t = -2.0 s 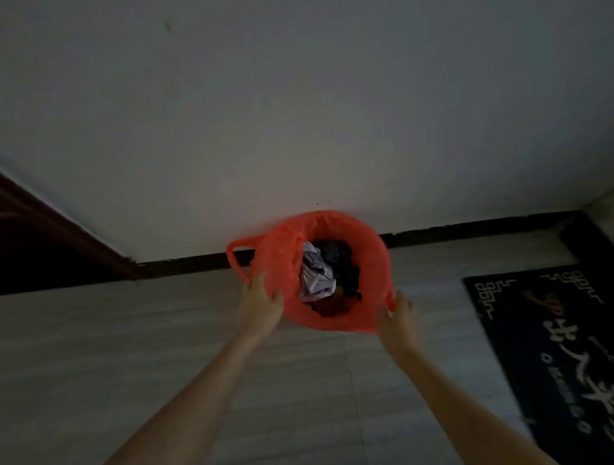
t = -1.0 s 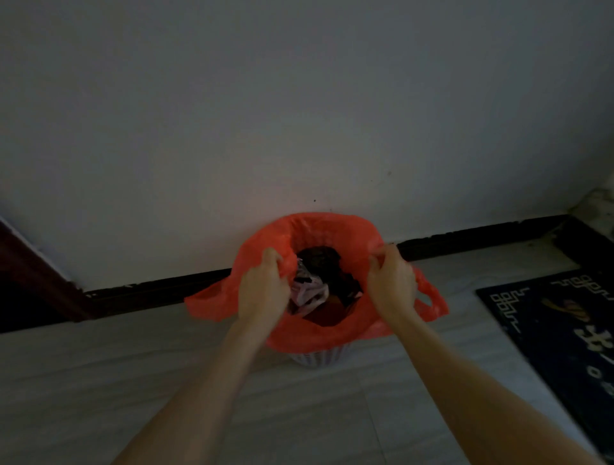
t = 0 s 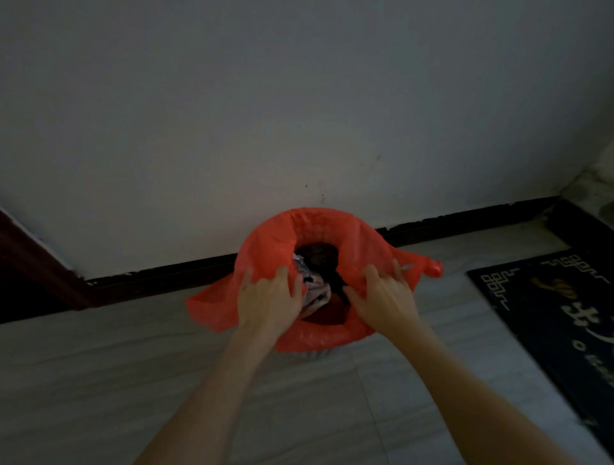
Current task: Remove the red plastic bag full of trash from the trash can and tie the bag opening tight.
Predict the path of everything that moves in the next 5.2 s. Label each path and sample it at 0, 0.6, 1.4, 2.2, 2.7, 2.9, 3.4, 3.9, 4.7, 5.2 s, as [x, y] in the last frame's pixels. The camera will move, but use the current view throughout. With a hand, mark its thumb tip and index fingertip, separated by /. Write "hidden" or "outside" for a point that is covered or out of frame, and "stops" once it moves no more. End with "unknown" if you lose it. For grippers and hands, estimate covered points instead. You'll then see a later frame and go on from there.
red plastic trash bag: [319, 280] [322, 287] [315, 295] [316, 306] [331, 289] [330, 292] [321, 302] [335, 280] [335, 263] [324, 256]
pale perforated plastic trash can: [319, 343] [319, 343] [319, 343] [319, 343] [319, 343] [319, 343] [319, 343] [332, 311] [334, 336] [340, 336]
left hand: [297, 273]/[284, 274] [252, 280]/[239, 257] [259, 246]/[263, 220] [282, 235]/[270, 196] [259, 267]/[264, 267] [252, 259]/[260, 255] [233, 267]/[237, 251] [280, 237]/[278, 254] [283, 193]/[287, 201] [261, 173]/[271, 176]
right hand: [351, 288]/[367, 283] [399, 275]/[401, 267] [363, 233]/[363, 216] [368, 250]/[344, 219] [359, 253]/[357, 222] [376, 276]/[379, 254] [383, 326]/[386, 311] [397, 268]/[383, 267] [386, 195]/[376, 206] [406, 185]/[396, 193]

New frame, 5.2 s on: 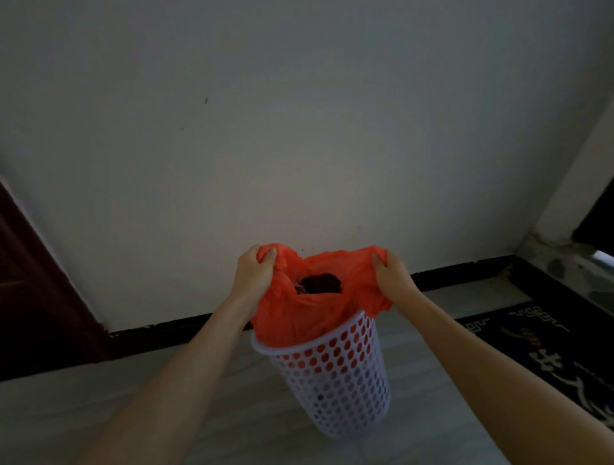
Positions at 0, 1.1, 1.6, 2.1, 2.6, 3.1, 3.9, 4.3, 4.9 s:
red plastic trash bag: [317, 305] [313, 328] [307, 300] [198, 255] [106, 443] [57, 426] [47, 414] [56, 427] [72, 436]
pale perforated plastic trash can: [330, 369] [311, 347] [310, 339] stops
left hand: [272, 246]/[279, 248] [292, 274]/[289, 280] [275, 221]/[281, 220] [106, 184]/[111, 179] [30, 393]/[36, 379] outside/[6, 314] outside [41, 322]/outside [59, 358]/[56, 358]
right hand: [373, 253]/[368, 258] [357, 298]/[358, 298] [341, 232]/[338, 233] [218, 174]/[219, 172] [163, 338]/[165, 335] [148, 272]/[152, 257] [115, 265]/[118, 261] [103, 269]/[102, 275] [125, 295]/[122, 267]

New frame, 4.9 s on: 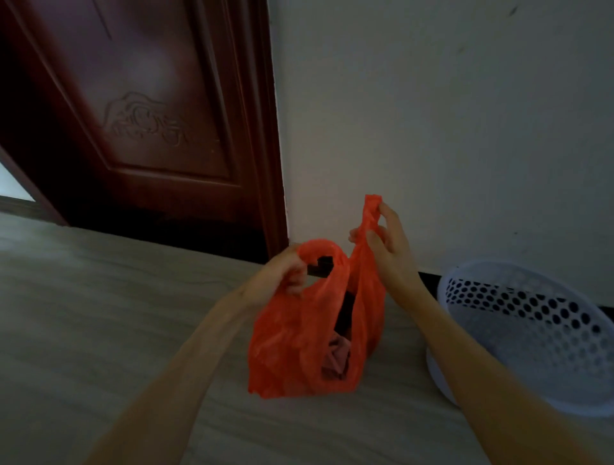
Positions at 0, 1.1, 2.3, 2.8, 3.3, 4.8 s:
red plastic trash bag: [315, 331] [320, 335] [323, 338] [327, 344] [333, 347] [334, 359]
left hand: [314, 263]/[314, 262] [320, 286]/[282, 236] [281, 285]/[289, 284] [301, 291]/[305, 290] [315, 287]/[315, 299] [322, 296]/[330, 313]
right hand: [366, 225]/[369, 197] [366, 279]/[386, 251] [364, 275]/[361, 276] [337, 304]/[339, 295] [346, 295]/[347, 295] [334, 315]/[348, 303]

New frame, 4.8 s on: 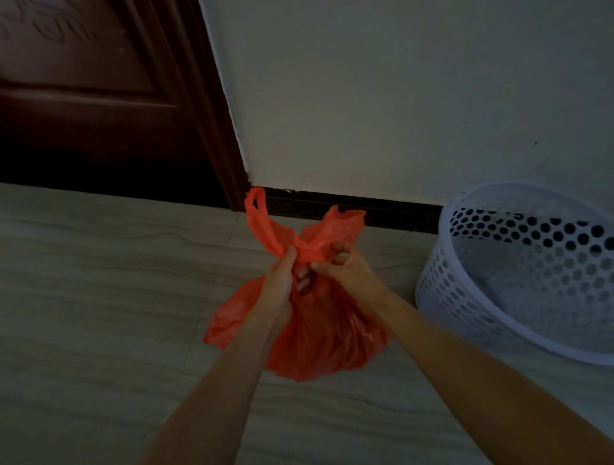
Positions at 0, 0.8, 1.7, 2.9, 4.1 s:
left hand: [292, 245]/[303, 266] [316, 246]/[312, 257] [311, 265]/[308, 263] [315, 301]/[323, 273] [303, 267]/[312, 266]
right hand: [309, 267]/[327, 248] [320, 248]/[317, 247] [335, 292]/[328, 281] [323, 284]/[327, 293] [344, 289]/[328, 262]

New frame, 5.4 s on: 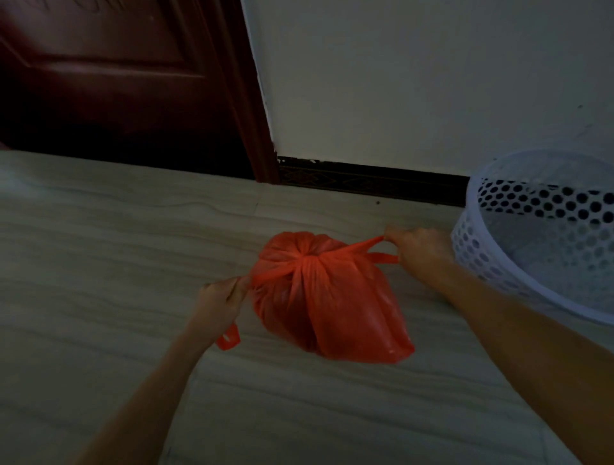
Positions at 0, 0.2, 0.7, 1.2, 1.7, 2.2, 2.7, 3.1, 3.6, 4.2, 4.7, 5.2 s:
red plastic trash bag: [326, 299] [326, 301] [335, 298] [330, 315] [323, 332] [334, 319] [351, 320] [352, 310] [357, 308] [333, 294] [345, 302] [332, 289]
left hand: [244, 276]/[243, 291] [246, 282]/[241, 306] [265, 248]/[297, 234] [330, 264]/[315, 241] [329, 262]/[329, 264] [316, 245]/[313, 252] [333, 247]/[335, 259] [326, 242]/[322, 260] [314, 240]/[324, 261] [314, 262]/[323, 259] [317, 281]/[318, 269] [302, 258]/[293, 237]
right hand: [390, 241]/[382, 231] [400, 242]/[386, 235] [369, 243]/[382, 260] [360, 222]/[352, 224] [358, 214]/[348, 213] [355, 227]/[355, 238] [351, 212]/[347, 215] [354, 214]/[349, 215] [341, 219]/[340, 220] [352, 301]/[340, 300] [360, 253]/[352, 244] [339, 272]/[336, 270]

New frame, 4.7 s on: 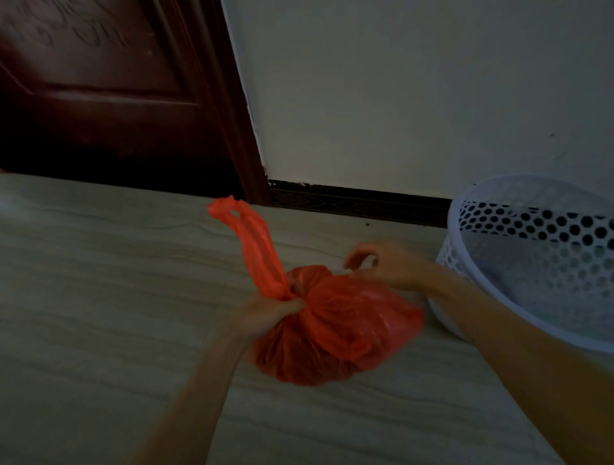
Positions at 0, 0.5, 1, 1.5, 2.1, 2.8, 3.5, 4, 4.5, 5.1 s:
red plastic trash bag: [331, 326] [318, 313] [319, 313] [312, 312] [305, 313] [303, 314] [306, 313] [311, 314] [297, 325] [294, 327]
left hand: [303, 305]/[305, 293] [288, 281]/[279, 260] [292, 289]/[290, 274] [281, 290]/[285, 270] [272, 298]/[282, 277] [282, 308]/[290, 286] [305, 310]/[301, 280] [293, 289]/[289, 291] [266, 309]/[253, 322] [262, 324]/[245, 346]
right hand: [345, 276]/[337, 267] [324, 296]/[322, 294] [304, 298]/[293, 279] [321, 299]/[308, 282] [316, 311]/[306, 276] [338, 328]/[321, 319] [347, 302]/[335, 287] [366, 278]/[355, 269] [364, 282]/[355, 270] [372, 279]/[364, 268]

